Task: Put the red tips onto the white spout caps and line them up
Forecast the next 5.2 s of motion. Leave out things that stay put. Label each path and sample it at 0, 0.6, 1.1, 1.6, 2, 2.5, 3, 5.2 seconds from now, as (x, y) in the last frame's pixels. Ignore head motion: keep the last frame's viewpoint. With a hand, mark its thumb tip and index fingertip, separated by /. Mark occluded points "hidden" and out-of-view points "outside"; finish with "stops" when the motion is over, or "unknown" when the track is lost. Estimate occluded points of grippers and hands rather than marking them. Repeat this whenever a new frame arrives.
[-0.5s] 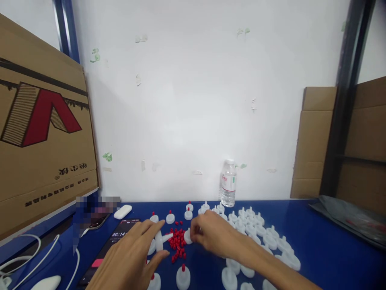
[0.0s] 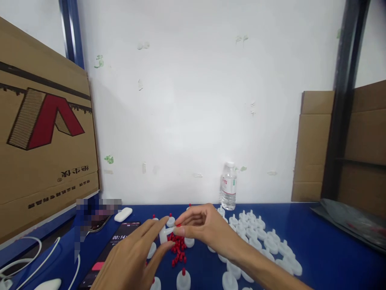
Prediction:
white spout cap: (165, 234) (164, 239) (158, 222) (153, 235) stops
white spout cap: (189, 241) (189, 241) (189, 241) (189, 241) (179, 225) (138, 218) (143, 225) (189, 226)
small red tip: (178, 226) hidden hidden (152, 227) stops
left hand: (165, 239)/(168, 217) (166, 251)/(170, 221) (128, 222)/(128, 198) (133, 223)/(133, 206) (156, 228)/(154, 217) (144, 221)/(136, 210) (146, 225)/(146, 215) unknown
right hand: (173, 236)/(174, 228) (171, 236)/(177, 240) (162, 219)/(158, 219) (174, 218)/(174, 218) (181, 217)/(181, 220) (176, 207)/(175, 211) (184, 217)/(178, 218) (199, 211)/(200, 205)

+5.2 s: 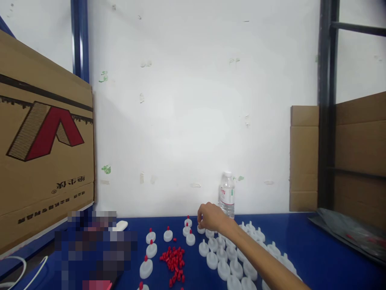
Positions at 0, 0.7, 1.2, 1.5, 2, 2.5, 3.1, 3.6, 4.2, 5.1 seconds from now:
white spout cap: (201, 228) (153, 239) (119, 245) (132, 244) (141, 245) (144, 236) (143, 227) (141, 233) (168, 222) (179, 243)
small red tip: hidden hidden hidden hidden hidden (167, 217) (160, 215) (156, 225) (167, 230) (179, 235)
right hand: (197, 224)/(198, 216) (163, 229)/(162, 228) (176, 232)/(170, 234) (177, 243)/(174, 243) (181, 242)/(177, 246) (167, 221)/(165, 217) (160, 223)/(158, 217) (156, 231)/(155, 228) (174, 219)/(174, 217) (204, 249)/(202, 243)

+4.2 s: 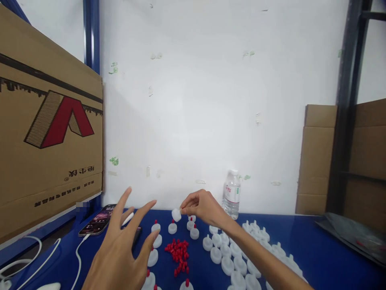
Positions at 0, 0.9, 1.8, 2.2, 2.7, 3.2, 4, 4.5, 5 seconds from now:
white spout cap: (176, 214) (187, 235) stops
white spout cap: (207, 243) (208, 244) (179, 239) (163, 236) (165, 242) (164, 241) (163, 238) (166, 235) (163, 243)
small red tip: (177, 222) (187, 227) stops
small red tip: hidden hidden hidden (188, 227) (188, 231) (177, 219) (176, 215) (170, 217) (156, 226)
left hand: (153, 222)/(155, 203) (161, 235)/(165, 226) unknown
right hand: (180, 213)/(180, 210) (209, 243)/(207, 237) (189, 243)/(186, 240) (198, 239)/(192, 239) (190, 240)/(190, 237) (181, 229)/(177, 222) (175, 225)/(174, 221) (172, 227)/(170, 222) (180, 215)/(175, 211)

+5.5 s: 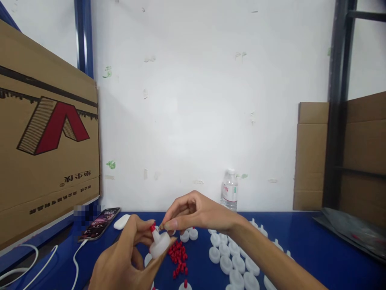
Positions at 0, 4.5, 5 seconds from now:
white spout cap: (160, 244) (192, 247) (192, 247)
white spout cap: hidden (208, 219) (166, 231)
small red tip: (153, 228) (194, 239) (194, 239)
right hand: (171, 231)/(164, 226) (206, 216)/(209, 213) (174, 228)/(174, 224)

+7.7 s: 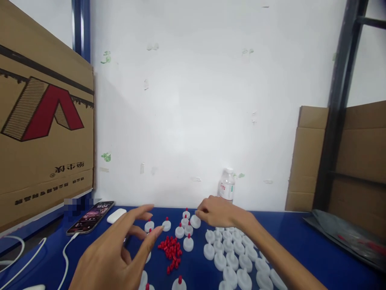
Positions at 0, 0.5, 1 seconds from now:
white spout cap: (195, 221) (198, 233) hidden
white spout cap: (210, 236) (210, 238) (163, 236)
left hand: (157, 226)/(149, 211) (152, 227)/(150, 236) (173, 242)/(167, 217)
right hand: (199, 215)/(212, 225) (203, 233)/(214, 233) (168, 216)/(187, 239)

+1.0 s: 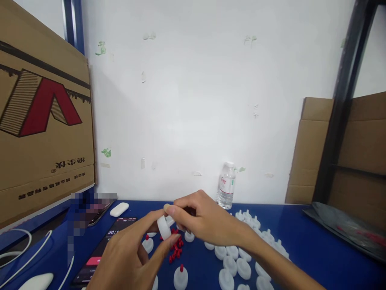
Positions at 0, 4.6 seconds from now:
left hand: (174, 232)/(168, 209) (162, 222)/(163, 206)
right hand: (168, 208)/(188, 229) (192, 240)/(186, 244)

